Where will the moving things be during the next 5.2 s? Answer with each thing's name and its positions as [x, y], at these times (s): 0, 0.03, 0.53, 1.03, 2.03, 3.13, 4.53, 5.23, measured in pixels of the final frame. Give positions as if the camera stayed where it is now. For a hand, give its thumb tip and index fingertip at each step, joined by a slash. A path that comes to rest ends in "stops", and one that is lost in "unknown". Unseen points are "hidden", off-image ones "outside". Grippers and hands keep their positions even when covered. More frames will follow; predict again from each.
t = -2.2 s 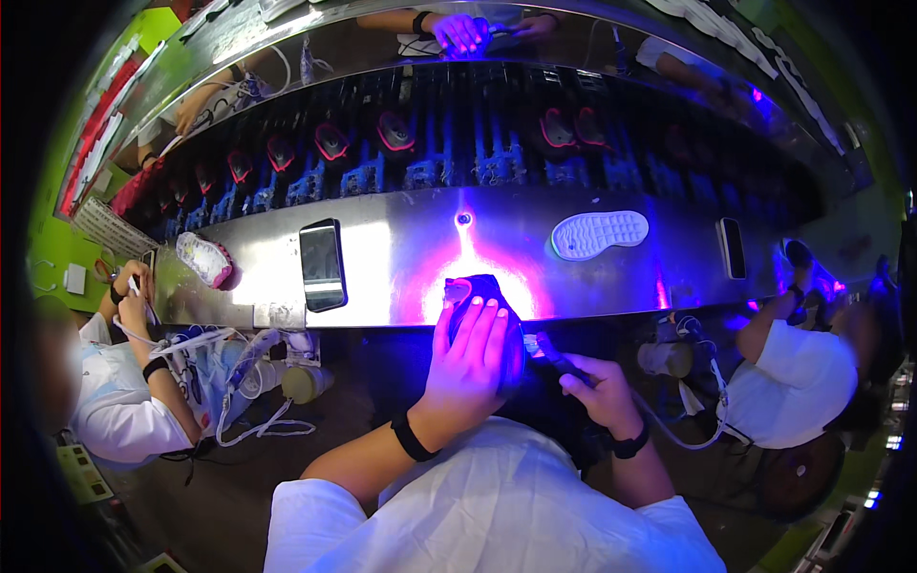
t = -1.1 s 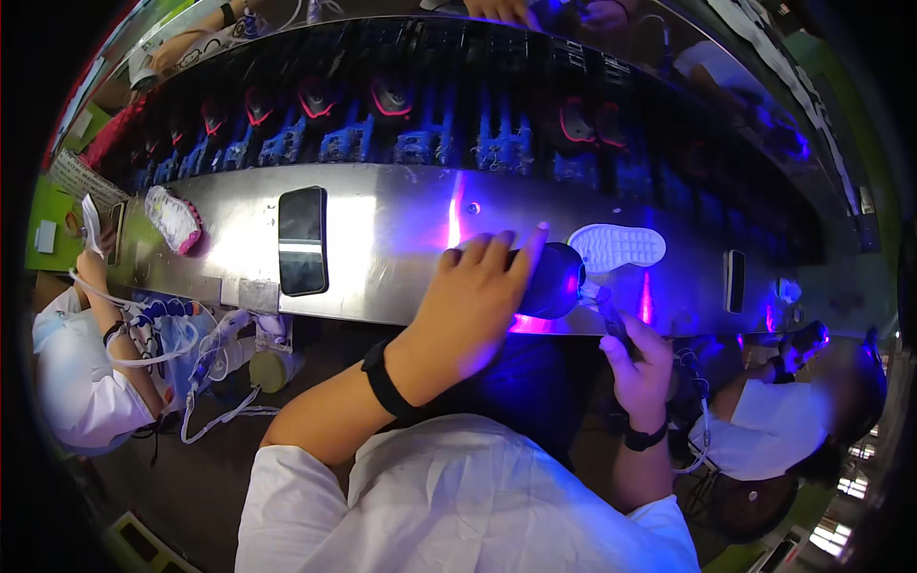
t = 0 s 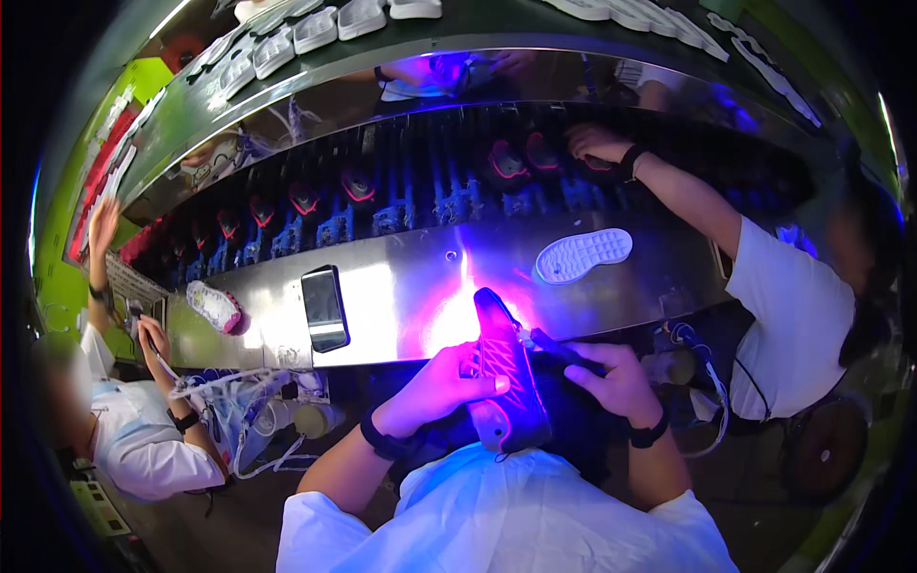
black glue brush with hose: [565, 352] [564, 357] [563, 358] [586, 379] [536, 378] [613, 316] [630, 307] [569, 337]
black shoe upper with red trim: [506, 372] [505, 370] [484, 340] [488, 348] [469, 373] hidden [522, 162] [522, 162]
black shoe upper with red trim: [357, 183] [357, 183] [357, 183] [357, 183] [357, 183] [357, 183] [509, 221] [459, 363]
left hand: [508, 387]/[511, 358] [507, 381]/[511, 355] [483, 347]/[482, 318] [485, 337]/[491, 332] [433, 356]/[474, 376] [400, 148]/[394, 143] [504, 220]/[482, 201] [487, 384]/[466, 338]
right hand: [569, 376]/[565, 348] [567, 380]/[563, 352] [567, 378]/[558, 352] [590, 399]/[588, 372] [536, 386]/[528, 357] [610, 345]/[612, 326] [627, 328]/[632, 308] [571, 355]/[570, 329]

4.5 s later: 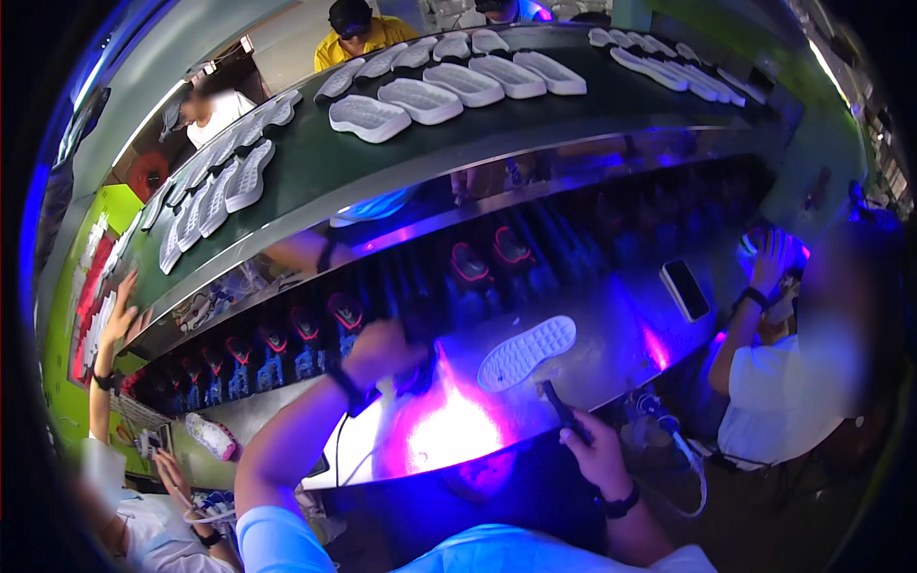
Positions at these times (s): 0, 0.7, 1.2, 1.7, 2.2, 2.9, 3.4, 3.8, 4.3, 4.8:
black glue brush with hose: [563, 410] [495, 457] [457, 469] [460, 472] [481, 495] [516, 503] [475, 456] [475, 447] [479, 459] [480, 474]
black shoe upper with red trim: [415, 365] [389, 497] [403, 502] [407, 495] [404, 492] [426, 484] [390, 452] [389, 452] [421, 497] [413, 501]
left hand: [423, 355]/[405, 337] [425, 507]/[393, 476] [426, 530]/[414, 506] [420, 526]/[415, 504] [436, 528]/[415, 495] [462, 489]/[431, 454] [435, 463]/[399, 417] [401, 478]/[383, 428] [433, 540]/[431, 482] [424, 532]/[429, 487]
right hand: [563, 432]/[566, 409] [500, 473]/[495, 450] [463, 481]/[460, 462] [465, 488]/[462, 469] [486, 510]/[481, 492] [515, 522]/[512, 500] [489, 473]/[479, 449] [478, 464]/[476, 445] [485, 479]/[479, 455] [484, 495]/[475, 471]

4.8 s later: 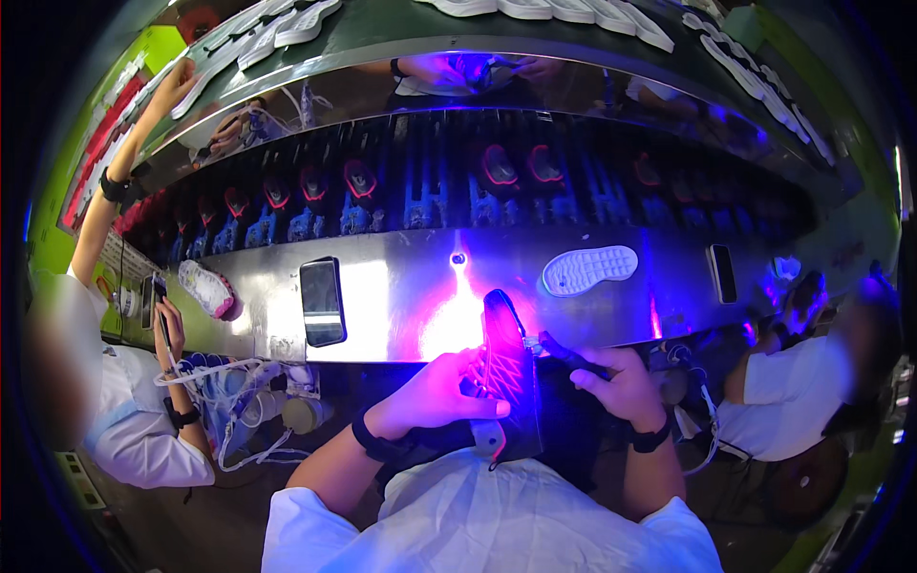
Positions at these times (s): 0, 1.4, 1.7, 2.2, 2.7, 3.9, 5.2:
black glue brush with hose: [570, 357] [578, 390] [548, 369] [555, 369] [560, 355] [616, 308] [529, 345]
black shoe upper with red trim: [506, 372] [478, 373] [463, 376] [469, 376] [501, 351] hidden [529, 176]
black shoe upper with red trim: [358, 178] [358, 178] [358, 178] [358, 178] [358, 178] [358, 178] [465, 368]
left hand: [506, 414]/[513, 362] [467, 359]/[483, 368] [439, 354]/[470, 363] [448, 358]/[496, 384] [481, 330]/[507, 325] [450, 147]/[441, 149] [488, 411]/[477, 365]
right hand: [571, 381]/[564, 353] [585, 412]/[582, 381] [563, 386]/[552, 355] [561, 382]/[553, 351] [562, 380]/[565, 349] [612, 338]/[615, 313] [538, 361]/[537, 340]

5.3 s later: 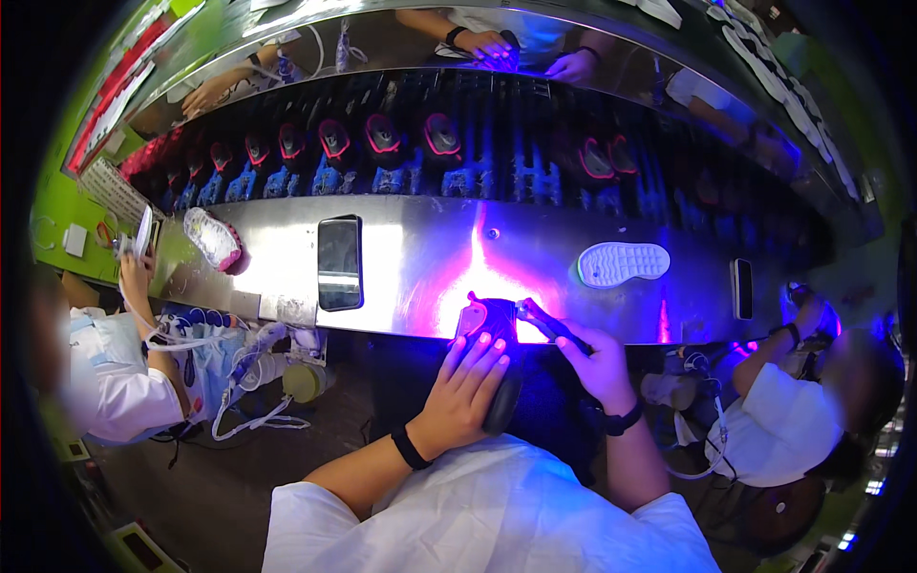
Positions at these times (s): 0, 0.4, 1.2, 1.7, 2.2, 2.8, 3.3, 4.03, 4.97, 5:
black glue brush with hose: [553, 327] [552, 370] [578, 385] [612, 387] [616, 326] [613, 320] [623, 353] [606, 380] [600, 351] [596, 350]
black shoe upper with red trim: [491, 355] [483, 353] [514, 344] [569, 330] [544, 288] [539, 327] [564, 366] [531, 334] [510, 348] [507, 348]
left hand: [504, 400]/[504, 357] [491, 395]/[501, 361] [531, 389]/[533, 335] [579, 356]/[576, 302] [556, 326]/[553, 251] [528, 378]/[537, 292] [566, 400]/[570, 350] [539, 348]/[534, 325] [481, 330]/[515, 340] [479, 329]/[516, 343]
right hand: [558, 346]/[560, 325] [556, 383]/[556, 361] [580, 404]/[576, 380] [608, 408]/[607, 384] [617, 349]/[623, 321] [615, 342]/[615, 315] [625, 377]/[626, 348] [615, 403]/[609, 377] [613, 376]/[612, 344] [610, 373]/[608, 340]

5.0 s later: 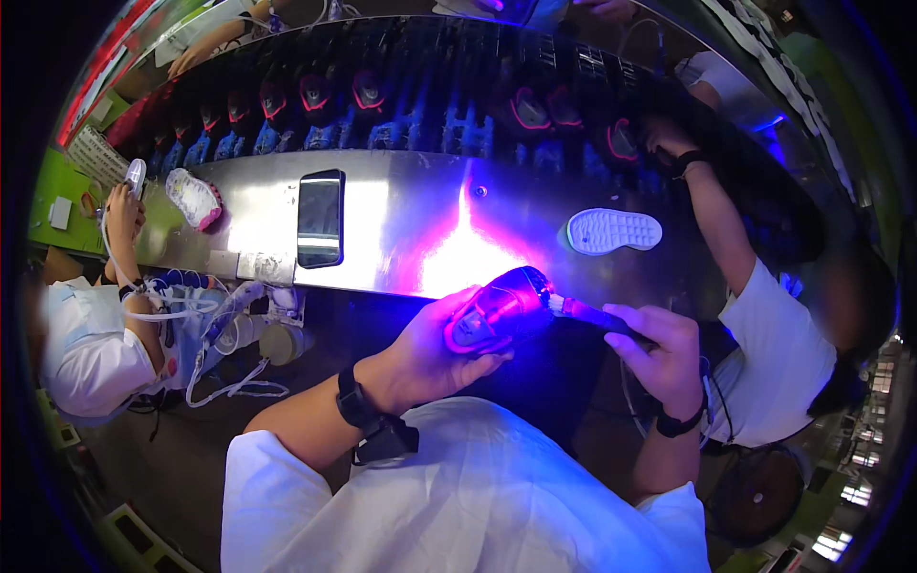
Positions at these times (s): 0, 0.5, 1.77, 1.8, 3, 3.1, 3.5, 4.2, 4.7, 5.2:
black glue brush with hose: [595, 317] [577, 330] [639, 290] [642, 293] [655, 300] [648, 302] [577, 301] [533, 346] [549, 355] [579, 370]
black shoe upper with red trim: [499, 311] [495, 323] hidden hidden [579, 124] stops
black shoe upper with red trim: [368, 90] [368, 90] [368, 90] [368, 90] [534, 110] [527, 147] [496, 308] [465, 321] [479, 313] [529, 316]
left hand: [471, 289]/[509, 305] [473, 303]/[522, 330] [426, 54]/[419, 47] [461, 58]/[455, 52] [526, 95]/[525, 101] [516, 125]/[507, 119] [516, 355]/[505, 289] [466, 368]/[479, 334] [483, 362]/[499, 319] [543, 351]/[544, 294]
right hand: [608, 342]/[608, 307] [577, 346]/[581, 312] [629, 320]/[635, 301] [631, 321]/[637, 302] [650, 319]/[655, 299] [642, 311]/[647, 289] [579, 317]/[581, 293] [535, 359]/[534, 335] [550, 373]/[549, 346] [577, 391]/[573, 365]

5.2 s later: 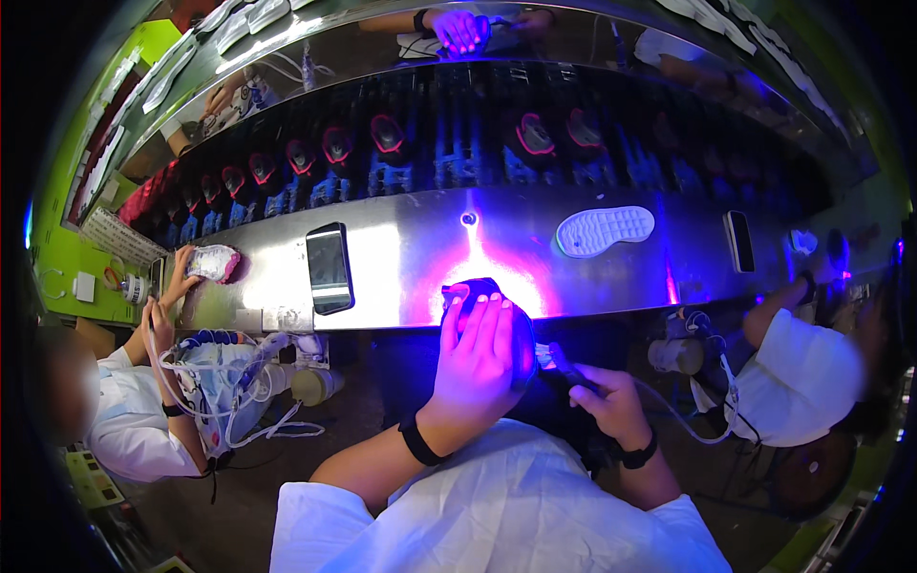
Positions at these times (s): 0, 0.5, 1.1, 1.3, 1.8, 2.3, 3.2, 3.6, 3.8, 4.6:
black glue brush with hose: [569, 371] [599, 329] [570, 294] [587, 282] [602, 318] [584, 311] [626, 344] [615, 321] [603, 315] [606, 327]
black shoe upper with red trim: [494, 327] [523, 276] [486, 258] [503, 296] [544, 335] [531, 311] [533, 331] [524, 324] [522, 323] [483, 204]
left hand: [524, 358]/[509, 305] [548, 307]/[527, 249] [476, 308]/[479, 239] [501, 359]/[499, 274] [542, 371]/[545, 326] [528, 331]/[527, 308] [520, 308]/[537, 325] [489, 301]/[532, 326] [494, 311]/[539, 338] [482, 173]/[469, 169]
right hand: [570, 392]/[563, 367] [598, 350]/[603, 322] [571, 317]/[570, 292] [585, 307]/[583, 280] [601, 342]/[599, 316] [589, 334]/[586, 308] [637, 365]/[635, 334] [630, 341]/[622, 306] [618, 335]/[612, 300] [615, 350]/[616, 321]

